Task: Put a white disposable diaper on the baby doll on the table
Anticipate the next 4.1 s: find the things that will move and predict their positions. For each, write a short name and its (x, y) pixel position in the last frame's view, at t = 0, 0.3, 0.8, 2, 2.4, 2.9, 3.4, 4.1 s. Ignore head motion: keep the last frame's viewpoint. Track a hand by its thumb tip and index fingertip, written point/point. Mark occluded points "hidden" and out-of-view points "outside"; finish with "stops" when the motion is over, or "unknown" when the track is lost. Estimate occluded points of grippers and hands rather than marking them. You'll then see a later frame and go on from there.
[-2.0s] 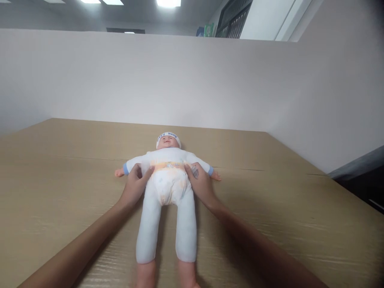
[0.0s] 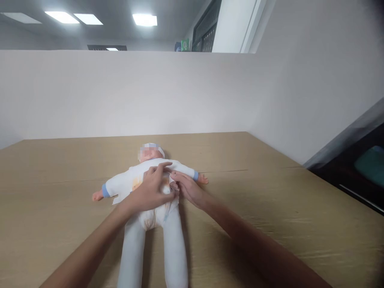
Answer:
left hand: (175, 190)/(173, 165) (164, 183)/(170, 163) (161, 181)/(172, 166) (122, 195)/(123, 199) (127, 193)/(128, 195) (134, 186)/(129, 196) (134, 187)/(134, 193) (127, 187)/(125, 195)
right hand: (169, 173)/(175, 182) (160, 176)/(169, 184) (164, 181)/(167, 181) (128, 196)/(124, 188) (133, 186)/(125, 181) (129, 172)/(124, 179) (122, 180)/(138, 190) (135, 189)/(132, 187)

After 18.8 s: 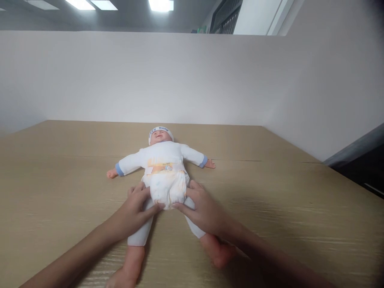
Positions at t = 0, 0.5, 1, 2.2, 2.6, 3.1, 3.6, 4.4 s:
left hand: (163, 202)/(165, 195) (157, 209)/(162, 197) (153, 208)/(159, 199) (160, 211)/(164, 195) (160, 208)/(165, 198) (162, 205)/(165, 197) stops
right hand: (174, 204)/(176, 204) (176, 208)/(176, 204) (183, 210)/(183, 209) (177, 213)/(177, 208) (176, 211)/(175, 206) (175, 207)/(178, 207) (175, 210)/(176, 205) (175, 206)/(176, 205)

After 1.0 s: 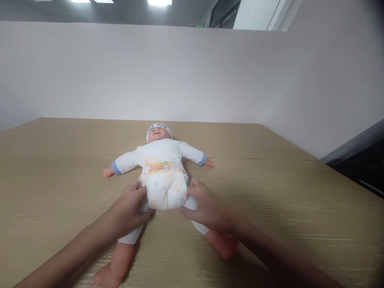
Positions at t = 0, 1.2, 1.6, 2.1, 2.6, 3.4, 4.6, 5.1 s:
left hand: (151, 207)/(156, 198) (158, 210)/(162, 194) (158, 207)/(163, 197) (160, 204)/(163, 196) (158, 202)/(160, 197) (158, 203)/(162, 195) (156, 195)/(162, 192) (159, 205)/(161, 194)
right hand: (182, 209)/(182, 208) (176, 212)/(176, 207) (174, 210)/(173, 205) (173, 206)/(176, 206) (173, 209)/(174, 204) (173, 205)/(175, 204) (173, 197)/(169, 191) (171, 211)/(172, 201)

